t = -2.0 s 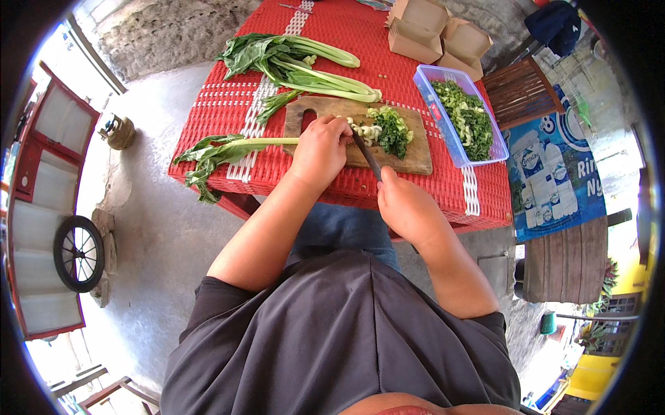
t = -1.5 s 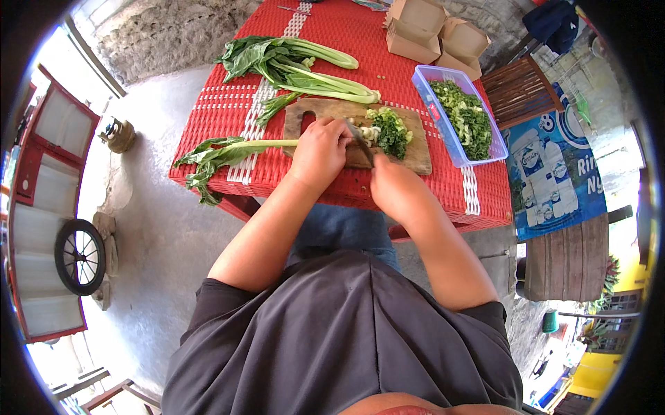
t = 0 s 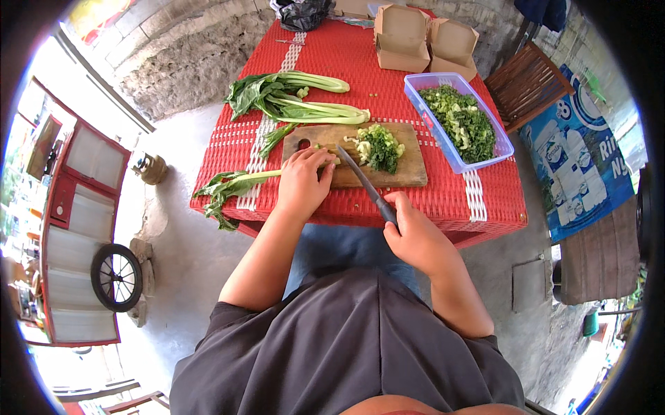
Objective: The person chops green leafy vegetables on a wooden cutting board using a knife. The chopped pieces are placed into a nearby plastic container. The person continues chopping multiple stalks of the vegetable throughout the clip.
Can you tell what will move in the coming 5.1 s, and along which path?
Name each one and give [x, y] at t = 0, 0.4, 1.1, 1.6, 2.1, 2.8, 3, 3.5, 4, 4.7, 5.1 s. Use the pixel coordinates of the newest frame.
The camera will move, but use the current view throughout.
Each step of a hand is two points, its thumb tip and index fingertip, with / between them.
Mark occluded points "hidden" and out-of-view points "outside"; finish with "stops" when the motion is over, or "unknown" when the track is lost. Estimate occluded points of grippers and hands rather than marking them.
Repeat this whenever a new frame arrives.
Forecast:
kitchen knife with dark handle: [373, 192] [386, 187] [390, 184] [388, 185] [371, 190] [375, 192] [390, 212] [385, 207] [385, 207] [385, 211] [378, 199]
leafy green vegetable stalk: [257, 177] [259, 190] [266, 194] [270, 194] stops
left hand: [331, 166]/[330, 158] [331, 179]/[331, 170] [343, 174]/[342, 163] [348, 174]/[348, 164] stops
right hand: [387, 220]/[388, 196] [402, 222]/[400, 194] [404, 219]/[402, 189] [400, 223]/[399, 191] [384, 224]/[384, 191] [391, 224]/[387, 194] [407, 248]/[403, 217] [401, 247]/[399, 214] [402, 243]/[399, 212] [401, 251]/[399, 218] [393, 239]/[390, 206]

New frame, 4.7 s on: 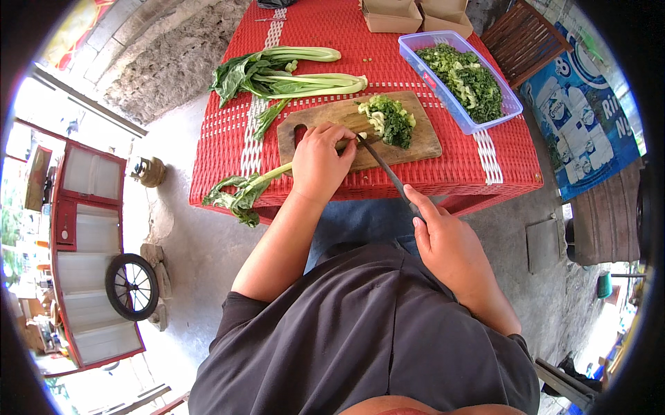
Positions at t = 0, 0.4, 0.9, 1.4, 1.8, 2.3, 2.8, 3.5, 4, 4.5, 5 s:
kitchen knife with dark handle: [396, 181] [387, 168] [398, 180] [387, 169] [401, 183] [391, 175] [396, 177] [402, 160] [388, 133] [375, 142] [365, 132]
right hand: [418, 223]/[412, 187] [408, 209]/[401, 175] [421, 222]/[415, 186] [407, 209]/[400, 174] [424, 222]/[415, 186] [412, 215]/[406, 180] [417, 214]/[409, 179] [421, 193]/[420, 165] [395, 158]/[396, 145] [390, 165]/[378, 130] [391, 166]/[374, 133]

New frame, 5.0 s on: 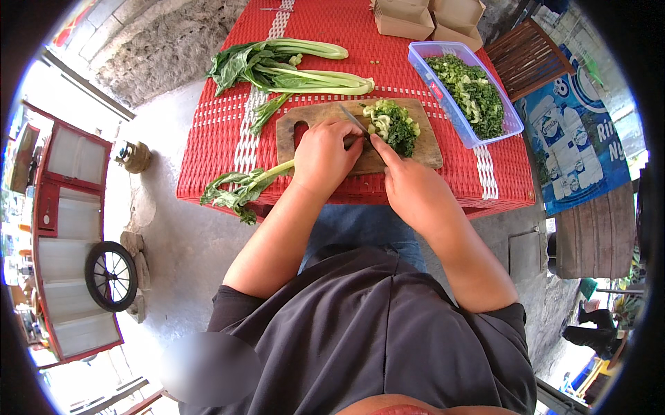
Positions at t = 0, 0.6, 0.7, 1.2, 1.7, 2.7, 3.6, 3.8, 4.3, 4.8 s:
kitchen knife with dark handle: [368, 136] [402, 174] [400, 171] [388, 160] [400, 176] [391, 165] [378, 153] [392, 170] [392, 170] [380, 158]
right hand: [391, 173]/[377, 138] [423, 211]/[413, 170] [423, 209]/[413, 167] [407, 195]/[398, 157] [423, 215]/[413, 175] [413, 203]/[402, 164] [402, 194]/[391, 155] [414, 208]/[404, 168] [413, 206]/[404, 164] [405, 198]/[393, 159]

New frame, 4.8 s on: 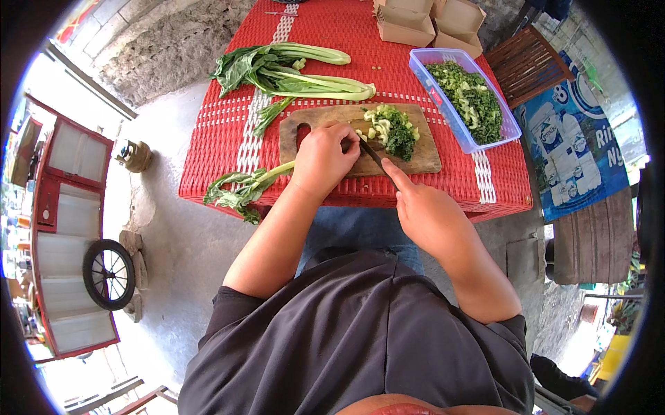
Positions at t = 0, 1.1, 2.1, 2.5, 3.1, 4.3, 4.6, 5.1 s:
kitchen knife with dark handle: [379, 162] [378, 162] [371, 157] [386, 177] [382, 171] [377, 167] [376, 166] [386, 177]
right hand: [403, 202]/[391, 163] [401, 200]/[391, 163] [391, 193]/[381, 155] [407, 213]/[398, 173] [401, 203]/[392, 164] [396, 201]/[389, 163] [396, 199]/[387, 162] [406, 211]/[397, 171]

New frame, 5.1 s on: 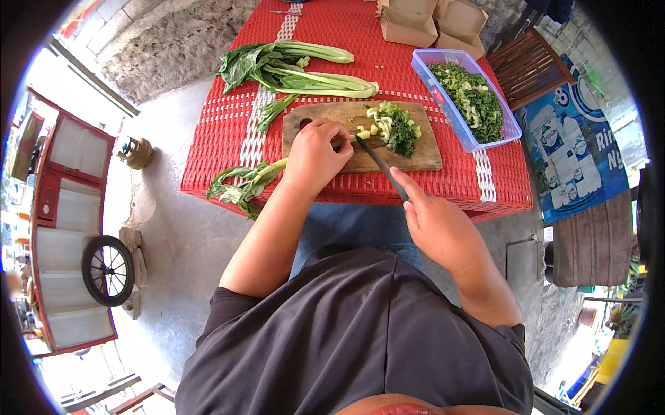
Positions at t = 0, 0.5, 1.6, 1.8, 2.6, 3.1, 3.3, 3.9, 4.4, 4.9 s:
kitchen knife with dark handle: [389, 173] [377, 163] [381, 168] [373, 159] [379, 168] [382, 174] [382, 173] [364, 158] [381, 173] [364, 160]
right hand: [408, 208]/[399, 168] [399, 201]/[390, 162] [403, 203]/[392, 165] [397, 196]/[385, 159] [402, 209]/[391, 169] [404, 210]/[394, 170] [402, 209]/[393, 168] [387, 195]/[375, 158] [401, 210]/[393, 168] [388, 196]/[375, 159]

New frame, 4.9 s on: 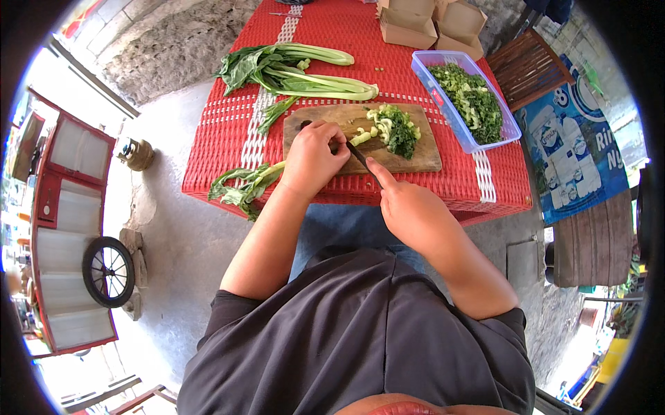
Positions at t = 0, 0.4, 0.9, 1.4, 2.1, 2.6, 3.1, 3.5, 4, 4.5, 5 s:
kitchen knife with dark handle: [365, 162] [381, 179] [373, 171] [375, 173] [367, 166] [376, 175] [367, 167] [374, 174] [373, 174] [364, 165] [376, 174]
right hand: [388, 198]/[376, 161] [404, 214]/[394, 175] [395, 207]/[385, 169] [397, 209]/[388, 170] [387, 198]/[376, 162] [395, 208]/[387, 170] [385, 195]/[376, 161] [397, 208]/[385, 171] [391, 204]/[383, 166] [384, 194]/[375, 161] [395, 205]/[385, 169]

